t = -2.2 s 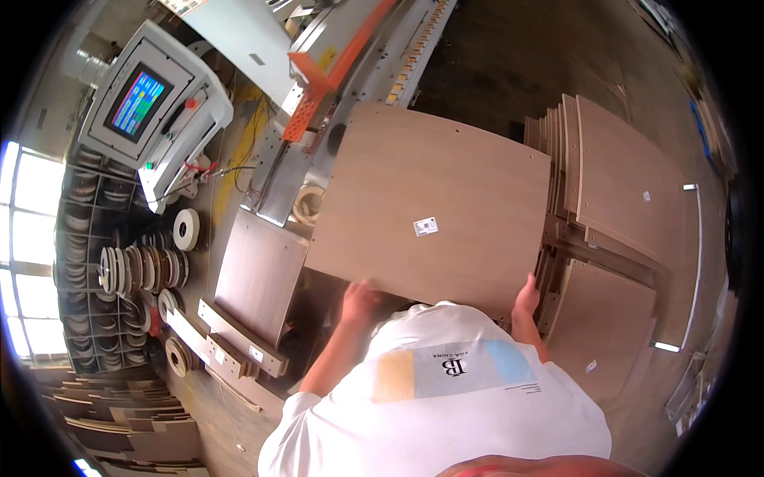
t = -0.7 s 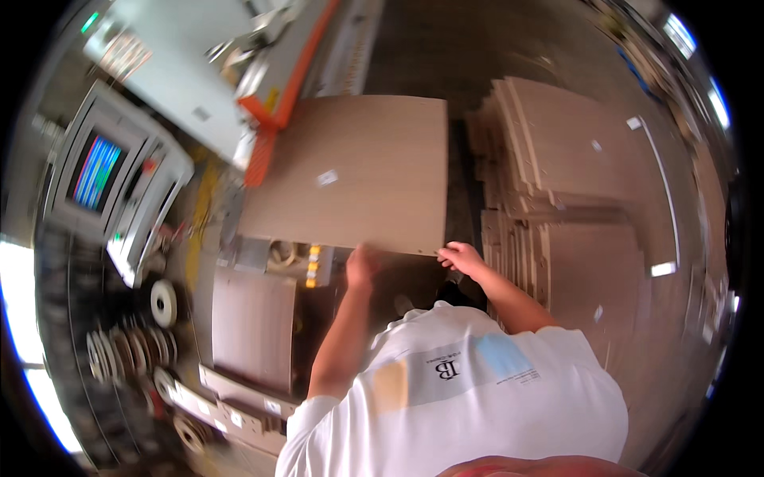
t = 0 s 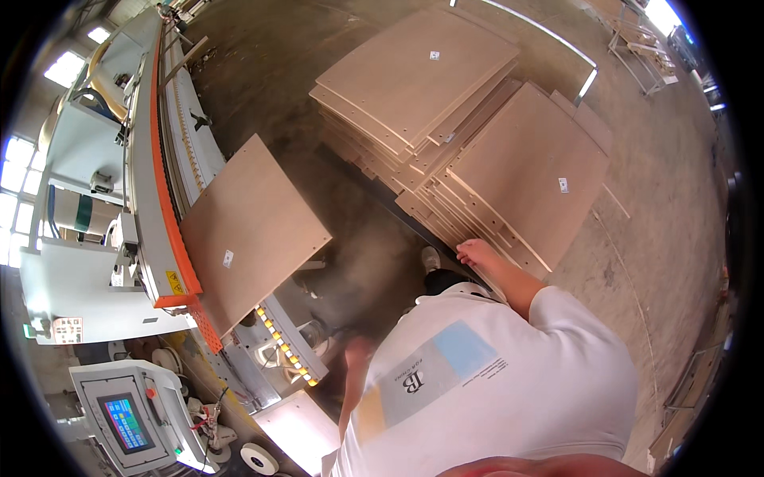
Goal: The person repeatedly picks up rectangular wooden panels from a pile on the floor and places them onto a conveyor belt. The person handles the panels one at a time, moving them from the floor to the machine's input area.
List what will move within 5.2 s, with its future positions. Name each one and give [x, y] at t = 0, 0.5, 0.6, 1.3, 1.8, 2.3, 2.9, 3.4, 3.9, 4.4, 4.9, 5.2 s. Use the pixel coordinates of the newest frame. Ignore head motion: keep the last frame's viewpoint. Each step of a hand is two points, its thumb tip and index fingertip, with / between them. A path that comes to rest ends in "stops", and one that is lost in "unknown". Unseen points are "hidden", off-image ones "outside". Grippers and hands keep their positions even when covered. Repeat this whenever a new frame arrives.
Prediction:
large notched brown panel: [415, 72] [415, 72] [415, 72] [420, 82] [419, 105] [414, 136] [378, 174] [350, 248] [322, 325] [298, 355] [277, 367] [267, 359]
left hand: [368, 344]/[367, 343] [381, 337]/[382, 339] [383, 339]/[384, 341] [378, 292]/[383, 294] [371, 218]/[382, 221] [364, 269]/[370, 264] [316, 330]/[323, 334] [311, 372]/[325, 374] [321, 407]/[309, 410] [354, 378]/[335, 377] [339, 380]/[321, 379] [325, 364]/[307, 362]
right hand: [457, 246]/[457, 251] [425, 172]/[424, 178] [421, 159]/[420, 164] [415, 179]/[418, 187] [417, 236]/[416, 243] [483, 173]/[484, 175] [505, 149]/[513, 165] [497, 172]/[507, 186] [480, 198]/[491, 207] [460, 260]/[466, 261] [444, 283]/[455, 275] [426, 265]/[436, 257]

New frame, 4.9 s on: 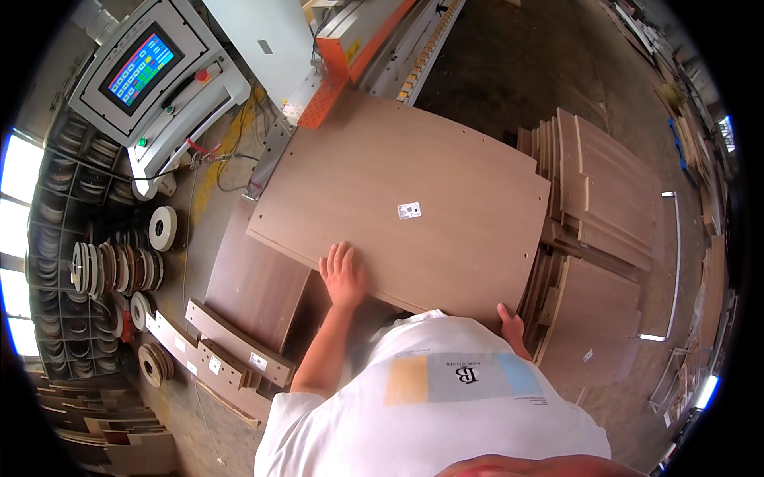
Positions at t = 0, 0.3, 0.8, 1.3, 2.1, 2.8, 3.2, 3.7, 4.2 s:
large notched brown panel: [402, 205] [409, 190] [552, 176] [665, 224] stops
squarish brown panel with holes: [593, 322] [593, 322] [593, 322] [593, 322] [581, 324] [570, 317] [558, 304] [520, 289] [489, 249]
left hand: [361, 267]/[352, 249] [369, 245]/[361, 226] [395, 234]/[395, 225] [380, 289]/[382, 287] [389, 286]/[389, 285] [445, 287]/[440, 288] [470, 271]/[466, 278] [425, 251]/[419, 251] [346, 262]/[369, 260]
right hand: [500, 306]/[504, 310] [510, 283]/[512, 286] [521, 256]/[514, 262] [536, 337]/[527, 336] [523, 377]/[516, 373] [513, 354]/[503, 342] [490, 328]/[479, 333] [543, 365]/[532, 370] [544, 328]/[531, 332]

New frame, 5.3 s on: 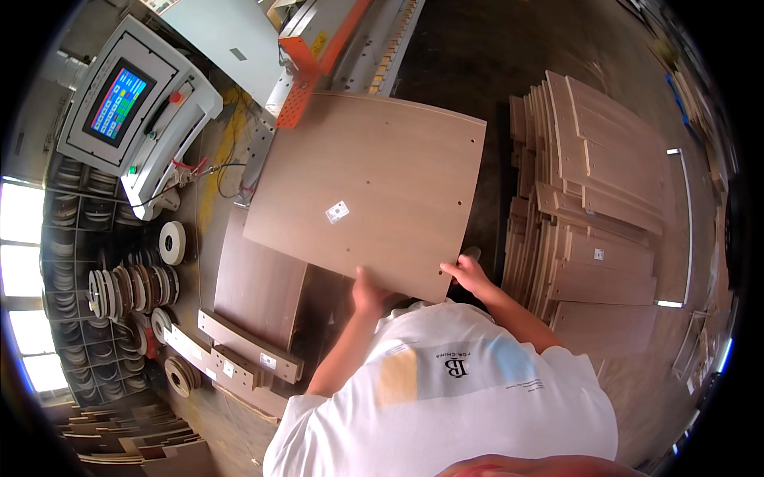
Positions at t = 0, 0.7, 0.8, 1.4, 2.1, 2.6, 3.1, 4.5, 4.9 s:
squarish brown panel with holes: [368, 191] [402, 135] [404, 134] outside stops
narrow brown panel with label: [609, 254] [609, 254] [609, 254] [620, 248] [627, 223] [560, 188] [461, 145] [375, 33] [414, 31]
left hand: [361, 265]/[375, 265] [376, 197]/[388, 200] [380, 198]/[392, 202] [435, 259]/[435, 257] [522, 226]/[519, 224] [457, 199]/[463, 193] [348, 163]/[359, 160] [346, 116]/[323, 117] [346, 102]/[341, 101]
right hand: [444, 264]/[445, 265] [495, 255]/[494, 257] [501, 257]/[500, 258] [566, 242]/[570, 237] [538, 206]/[535, 207] [586, 212]/[595, 217] [554, 199]/[547, 211] [488, 144]/[489, 151] [495, 121]/[492, 125]

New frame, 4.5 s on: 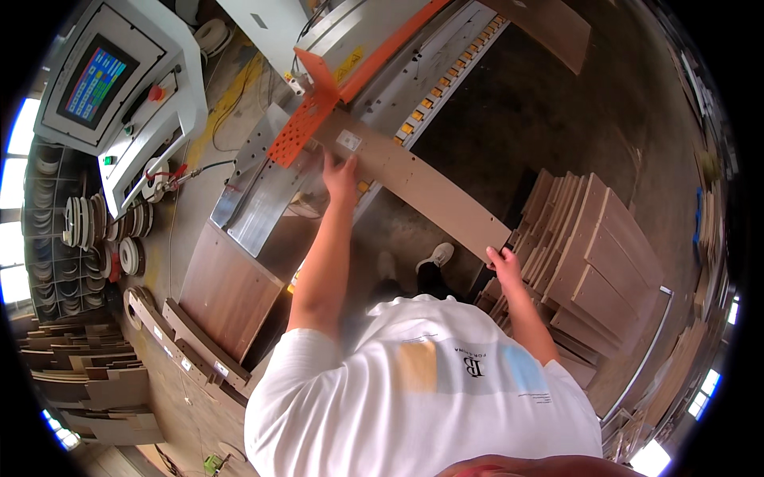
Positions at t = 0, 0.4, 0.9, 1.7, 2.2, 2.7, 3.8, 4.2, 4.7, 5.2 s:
narrow brown panel with label: [412, 181] [476, 157] [639, 290] stops
long narrow brown panel: [536, 382] [536, 382] [536, 382] [537, 371] [521, 345] [475, 300] [411, 231] [431, 214] [466, 174] [622, 458]
left hand: [353, 157]/[328, 145] [360, 136]/[356, 127] [332, 173]/[341, 182] [393, 210]/[395, 196] [456, 294]/[462, 288] [389, 240]/[390, 242] [330, 193]/[303, 180] [344, 175]/[317, 161] [353, 151]/[349, 144] [328, 201]/[331, 208]
right hand: [490, 248]/[488, 251] [510, 224]/[507, 223] [484, 345]/[477, 343] [492, 359]/[488, 353] [480, 329]/[463, 318] [512, 355]/[507, 344] [502, 309]/[494, 306] [514, 294]/[504, 297] [540, 256]/[527, 261] [471, 341]/[466, 342]

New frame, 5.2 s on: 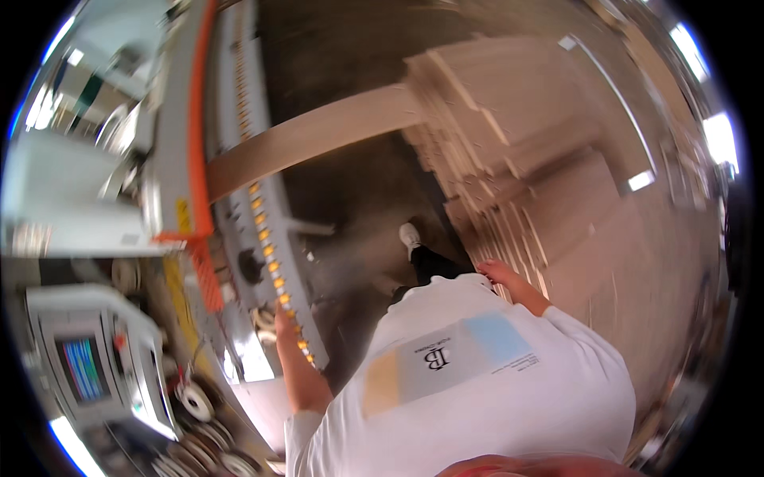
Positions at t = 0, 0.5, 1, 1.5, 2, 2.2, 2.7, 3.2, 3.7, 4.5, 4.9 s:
long wide brown panel: [585, 244] [585, 244] [588, 256] [586, 245] [546, 256] [520, 262] [480, 268] [383, 277] [308, 296] [309, 230] [340, 156]
left hand: [278, 301]/[288, 302] [294, 295]/[293, 293] [341, 274]/[328, 267] [495, 267]/[490, 266] [415, 284]/[413, 282] [362, 297]/[363, 290] [322, 306]/[325, 300] [282, 333]/[282, 330] [297, 320]/[279, 331] [276, 277]/[258, 286] [300, 257]/[295, 253]
right hand: [477, 262]/[478, 266] [525, 298]/[523, 302] [551, 310]/[543, 316] [521, 285]/[512, 284] [552, 276]/[543, 285] [564, 268]/[564, 271] [560, 256]/[557, 266] [515, 222]/[506, 227] [475, 220]/[469, 224] [454, 180]/[450, 184] [458, 159]/[455, 166]

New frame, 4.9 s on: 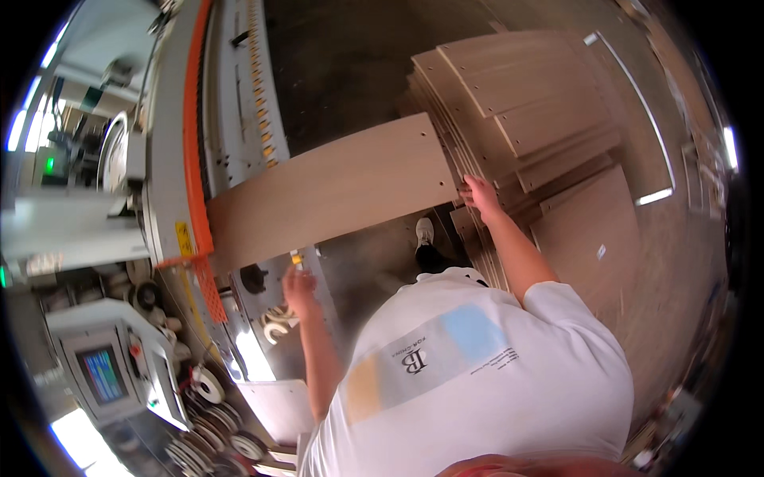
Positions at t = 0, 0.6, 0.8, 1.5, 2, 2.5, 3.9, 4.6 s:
long wide brown panel: [334, 188] [349, 98] [349, 98] [349, 98] [349, 98] [349, 98] [349, 98] hidden
short brown panel with corner holes: [555, 113] [551, 115] [550, 116] [507, 154] [435, 200] [390, 238] [296, 248] [289, 181]
left hand: [300, 273]/[296, 267] [373, 292]/[372, 286] [363, 292]/[363, 287] [400, 247]/[401, 244] [356, 267]/[356, 264] [300, 301]/[303, 298] [278, 276]/[261, 283] [334, 264]/[328, 257]
right hand: [467, 176]/[464, 181] [518, 151]/[525, 172] [518, 153]/[528, 174] [460, 209]/[450, 211] [472, 203]/[469, 207] [503, 172]/[506, 176] [387, 227]/[387, 224] [459, 144]/[469, 130]

